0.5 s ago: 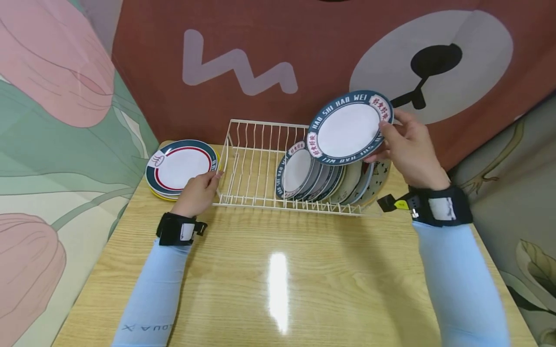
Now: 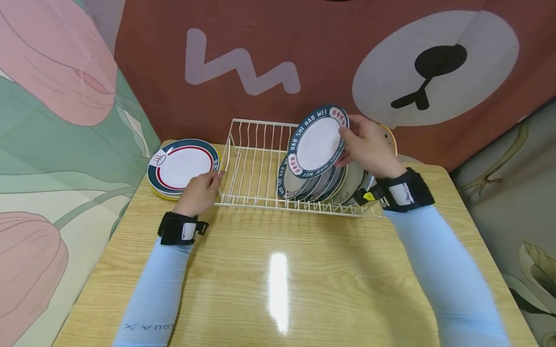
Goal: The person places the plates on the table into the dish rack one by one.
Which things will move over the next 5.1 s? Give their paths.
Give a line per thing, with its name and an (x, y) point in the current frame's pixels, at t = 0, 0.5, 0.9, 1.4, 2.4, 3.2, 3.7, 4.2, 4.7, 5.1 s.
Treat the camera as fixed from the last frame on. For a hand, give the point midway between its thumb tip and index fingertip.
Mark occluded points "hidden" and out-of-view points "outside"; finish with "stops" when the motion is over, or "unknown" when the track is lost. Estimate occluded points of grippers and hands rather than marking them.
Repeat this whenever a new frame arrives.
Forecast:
teal-rimmed plate with lettering: (318, 142) (301, 158) (296, 162) (290, 167) stops
right hand: (341, 122) (315, 135) (309, 137) (302, 142) (299, 148) (318, 142) (354, 134) (410, 136) (395, 166) (377, 176)

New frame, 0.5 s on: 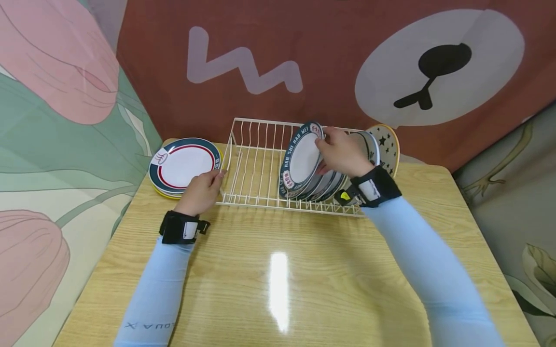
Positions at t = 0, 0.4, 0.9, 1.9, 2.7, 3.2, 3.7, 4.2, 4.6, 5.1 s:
teal-rimmed plate with lettering: (303, 158) (298, 162) (292, 167) stops
right hand: (318, 135) (311, 137) (304, 142) (301, 148) (320, 142) (356, 133) (413, 136) (398, 166) (379, 176) (377, 176)

